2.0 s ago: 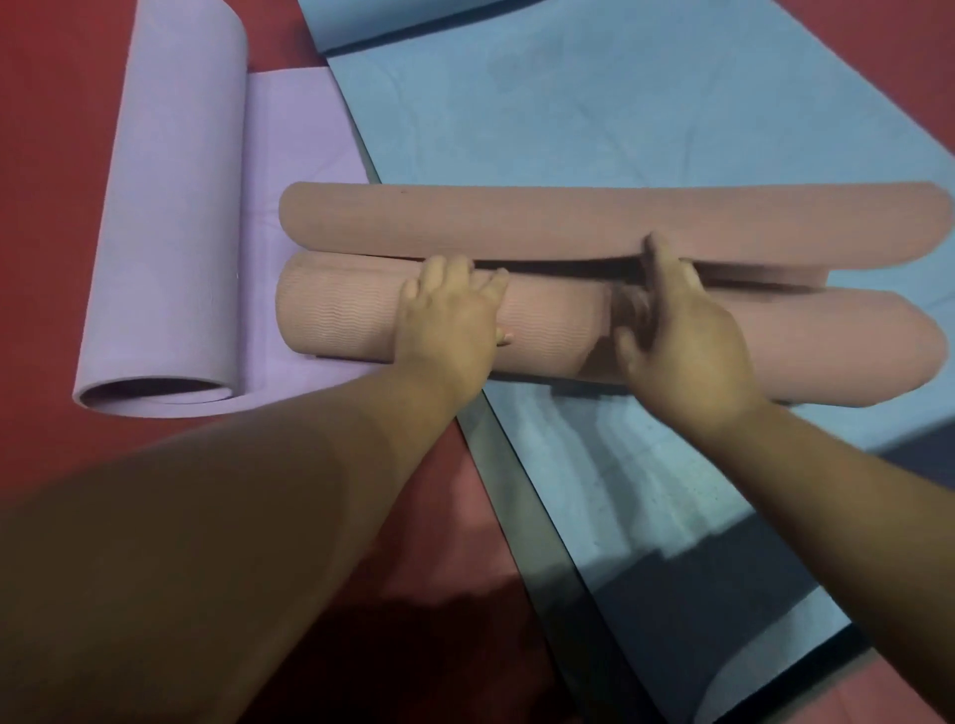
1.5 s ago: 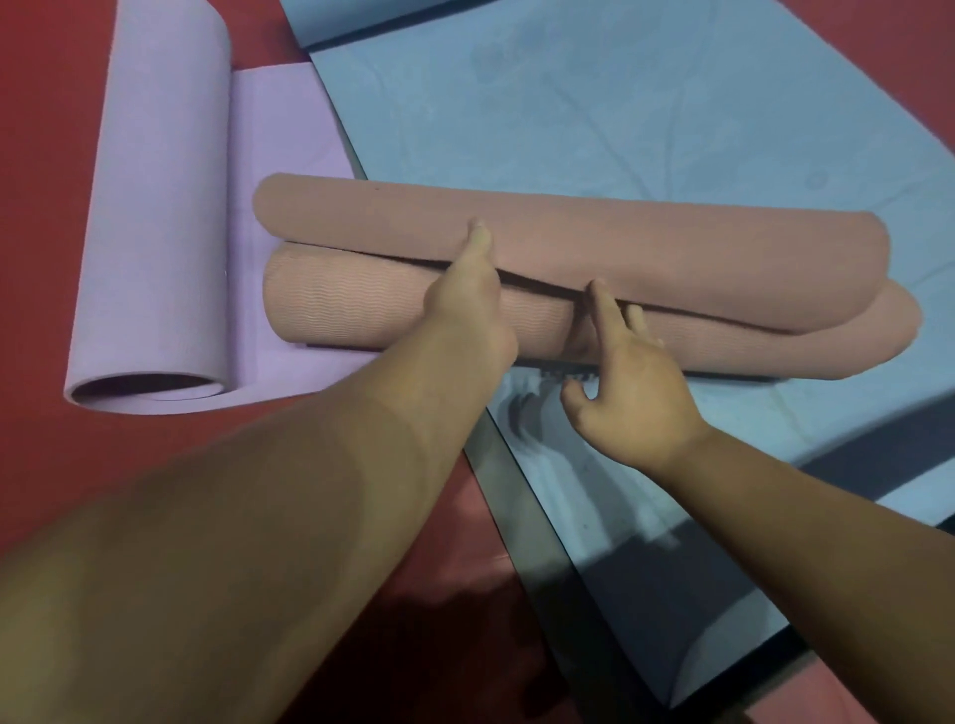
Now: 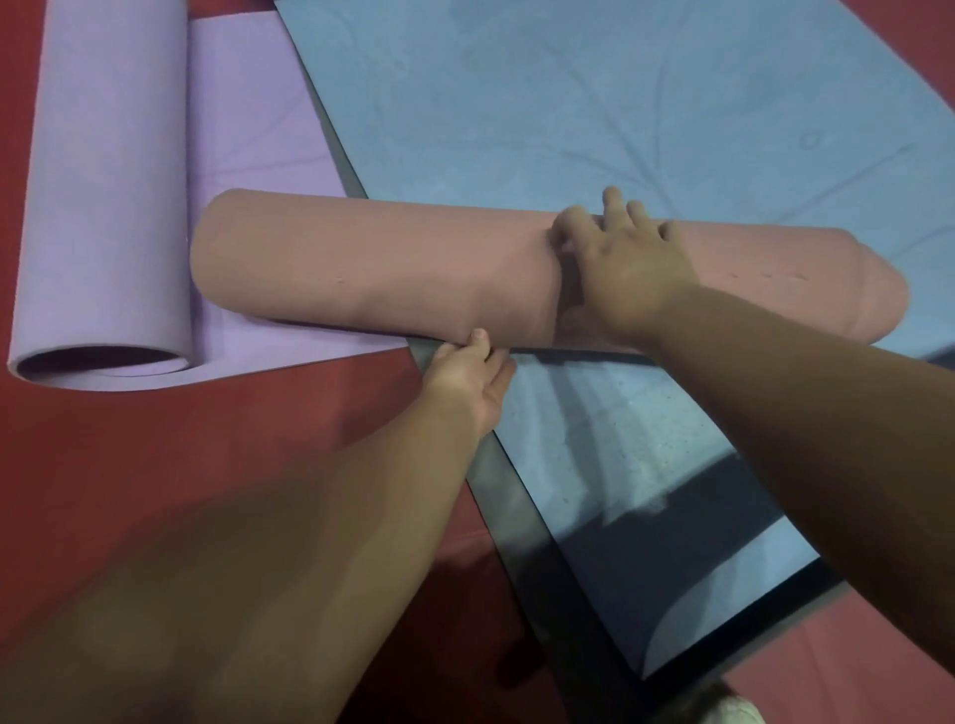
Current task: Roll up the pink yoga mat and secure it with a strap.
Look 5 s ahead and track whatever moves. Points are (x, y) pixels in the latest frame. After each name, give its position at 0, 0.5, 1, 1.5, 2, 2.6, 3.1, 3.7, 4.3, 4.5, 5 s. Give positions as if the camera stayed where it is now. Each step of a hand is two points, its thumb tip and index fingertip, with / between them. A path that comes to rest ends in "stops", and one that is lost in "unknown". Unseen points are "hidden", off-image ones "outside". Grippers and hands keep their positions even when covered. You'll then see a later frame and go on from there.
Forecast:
pink yoga mat: (537, 279) (482, 185) hidden hidden hidden hidden hidden hidden hidden hidden hidden
left hand: (488, 338)/(488, 335) (461, 165)/(443, 192) unknown
right hand: (563, 328)/(562, 232) (558, 304)/(605, 151) unknown

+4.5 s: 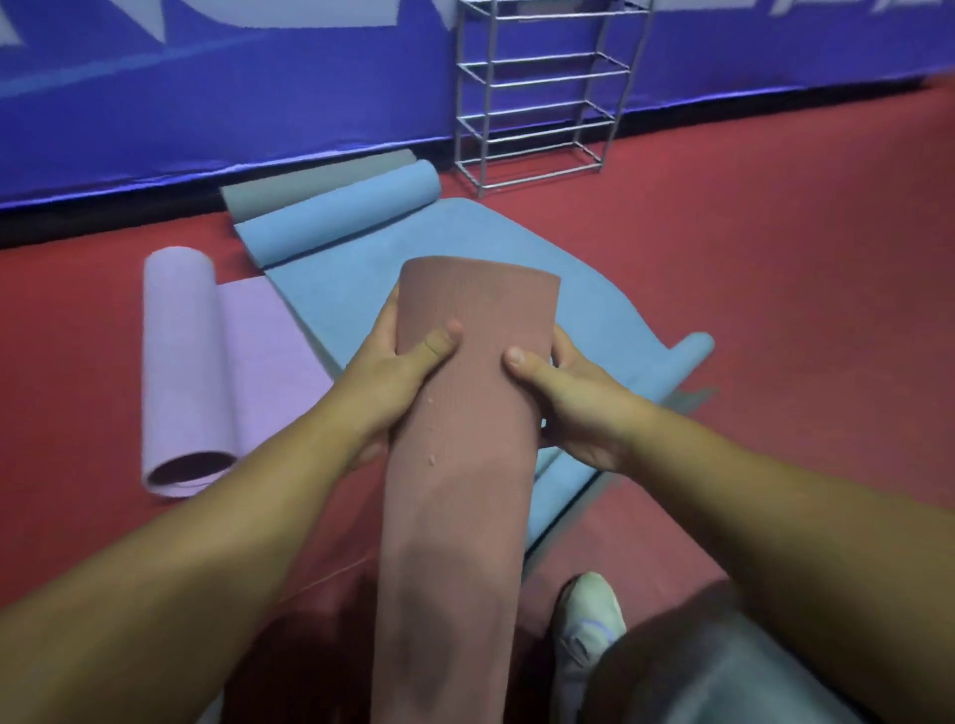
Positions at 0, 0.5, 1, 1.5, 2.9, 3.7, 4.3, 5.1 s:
pink yoga mat: (460, 485) (606, 519) (645, 586) (628, 596) (350, 424) (306, 422) (302, 436) (283, 454)
black elastic strap: hidden (783, 661) (783, 661) (761, 666) (359, 317) (326, 307) (252, 314) (314, 505)
left hand: (470, 318)/(435, 275) (766, 348)/(692, 271) (766, 534)/(714, 464) (729, 541)/(681, 479) (365, 413)/(228, 270) (283, 377)/(221, 275) (86, 352)/(151, 315) (256, 359)/(280, 385)
right hand: (499, 354)/(503, 323) (742, 386)/(727, 363) (759, 528)/(731, 522) (713, 616)/(706, 632) (283, 405)/(284, 268) (227, 393)/(223, 210) (228, 414)/(247, 298) (229, 515)/(189, 393)

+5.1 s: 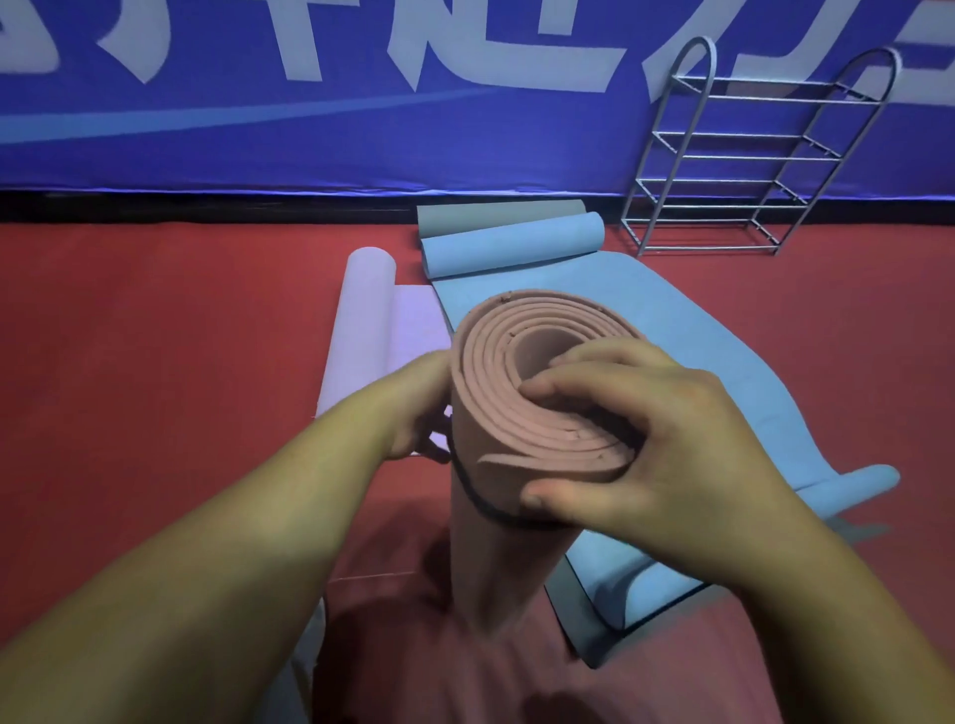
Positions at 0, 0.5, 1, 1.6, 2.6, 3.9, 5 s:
pink yoga mat: (522, 455) (537, 444) (521, 430) (521, 430) (521, 292) outside outside
black elastic strap: (485, 505) (530, 490) (520, 478) (511, 521) (515, 332) outside outside
left hand: (494, 368)/(512, 395) (462, 450)/(498, 443) (442, 443)/(477, 437) (445, 468)/(479, 443) (509, 335)/(490, 281) outside outside
right hand: (530, 495)/(518, 390) (564, 399)/(580, 310) (601, 410)/(601, 385) (577, 489)/(561, 453) (531, 296)/(532, 306) outside outside

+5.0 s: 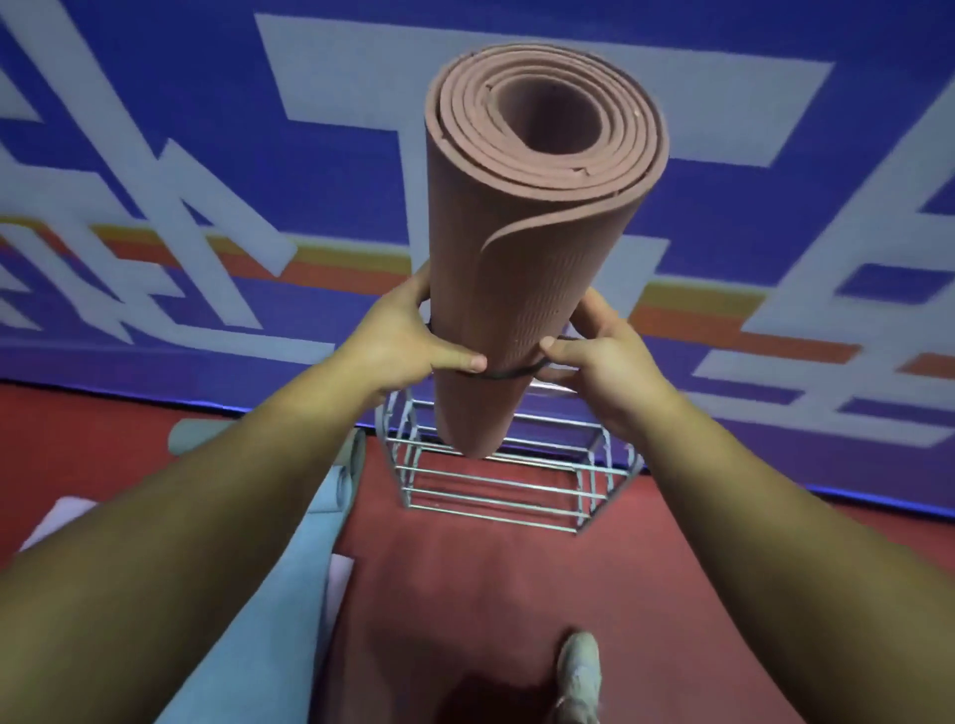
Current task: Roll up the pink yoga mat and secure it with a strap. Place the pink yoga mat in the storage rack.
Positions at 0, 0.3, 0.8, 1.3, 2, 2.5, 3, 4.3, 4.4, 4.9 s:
pink yoga mat: (507, 276) (440, 269) (436, 336) (434, 404) (447, 433) stops
black elastic strap: (507, 373) (482, 314) (405, 320) (400, 377) hidden hidden (366, 508) hidden hidden hidden
left hand: (481, 368)/(469, 281) (449, 326)/(423, 259) (401, 313)/(401, 294) (391, 349)/(394, 352) (422, 381)/(409, 384) (371, 408)/(357, 406) outside outside outside outside
right hand: (539, 352)/(537, 282) (494, 307)/(479, 246) (463, 240)/(430, 271) (425, 347)/(416, 340) (438, 398)/(434, 390) (396, 404)/(391, 394) (211, 693)/(186, 653) outside outside outside

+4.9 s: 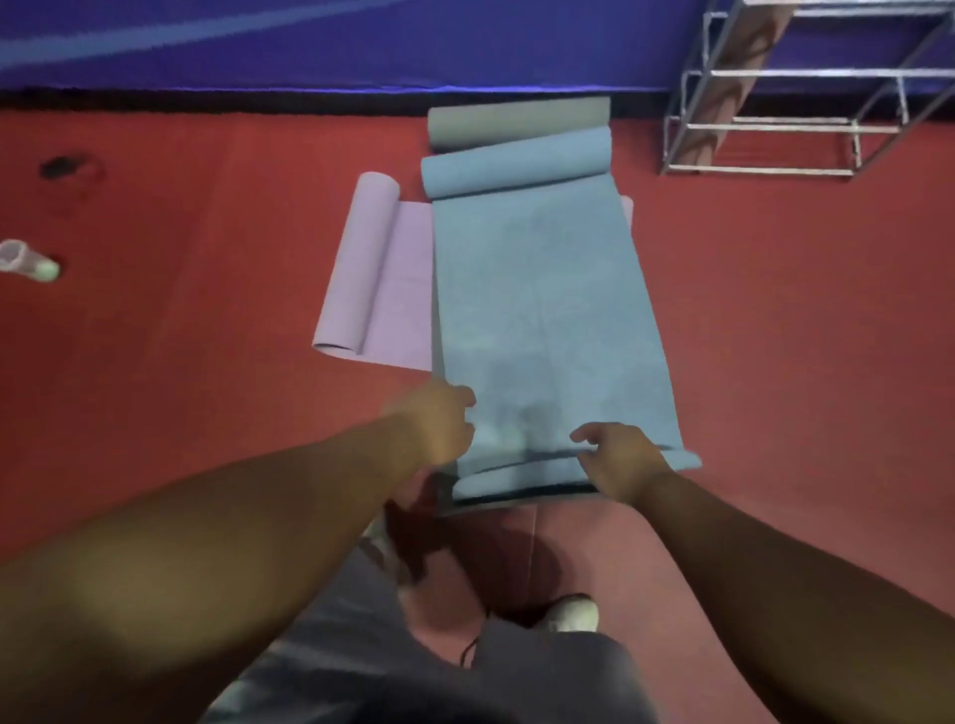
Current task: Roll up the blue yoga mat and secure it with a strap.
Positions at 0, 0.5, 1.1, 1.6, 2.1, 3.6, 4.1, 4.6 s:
blue yoga mat: (540, 306) (540, 306) (547, 329) (524, 287) (530, 313) (451, 325) stops
left hand: (470, 418)/(468, 406) (463, 451)/(467, 443) (443, 426)/(447, 409) (387, 341)/(384, 334) (364, 391)/(357, 384) (329, 446)/(341, 427) (346, 430)/(349, 426) (344, 428)/(338, 424)
right hand: (586, 451)/(572, 437) (520, 467)/(504, 445) (461, 420)/(465, 418) (398, 358)/(404, 360) (405, 427)/(412, 421) (342, 452)/(343, 440) (374, 450)/(368, 450) (361, 431)/(364, 443)

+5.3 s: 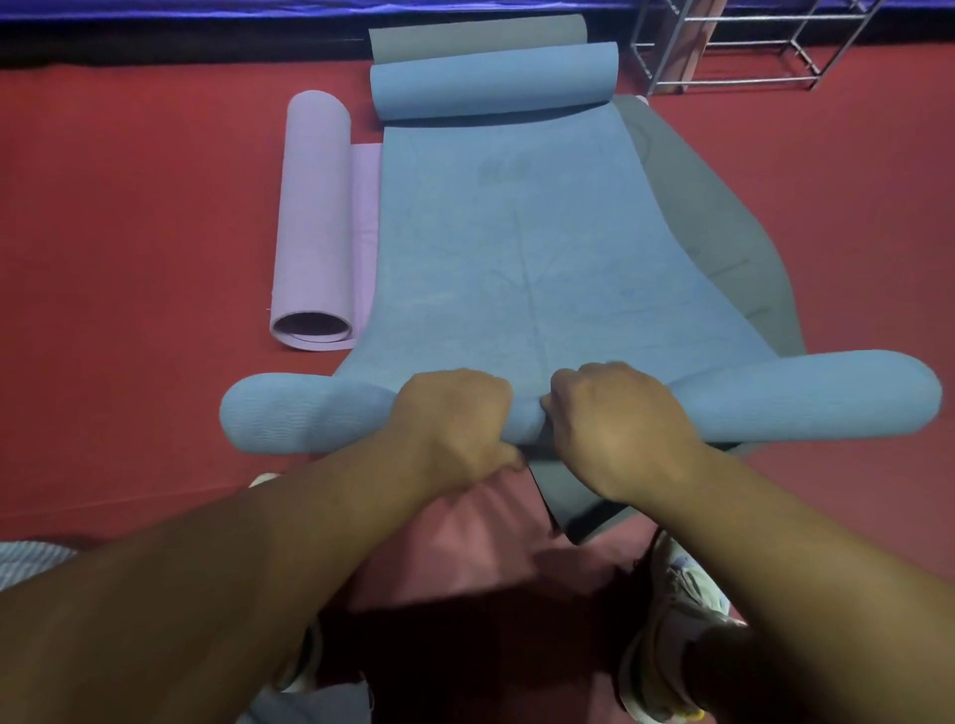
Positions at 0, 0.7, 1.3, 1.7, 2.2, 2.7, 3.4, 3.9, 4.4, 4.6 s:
blue yoga mat: (530, 254) (521, 254) (516, 260) (508, 262) (501, 269) (498, 271) (488, 283) (490, 294) (481, 299) (485, 302)
left hand: (532, 445)/(490, 417) (501, 428)/(478, 419) (503, 454)/(491, 434) (487, 472)/(487, 448) (487, 451)/(480, 424) (475, 454)/(475, 401) (463, 471)/(468, 419) (473, 488)/(484, 422) (453, 475)/(452, 426) (464, 491)/(477, 415)
right hand: (553, 387)/(585, 414) (545, 448)/(561, 418) (526, 437)/(539, 419) (507, 451)/(521, 417) (507, 455)/(533, 420) (522, 459)/(536, 431) (505, 476)/(511, 439) (512, 493)/(505, 432) (498, 484)/(499, 418) (508, 487)/(511, 437)

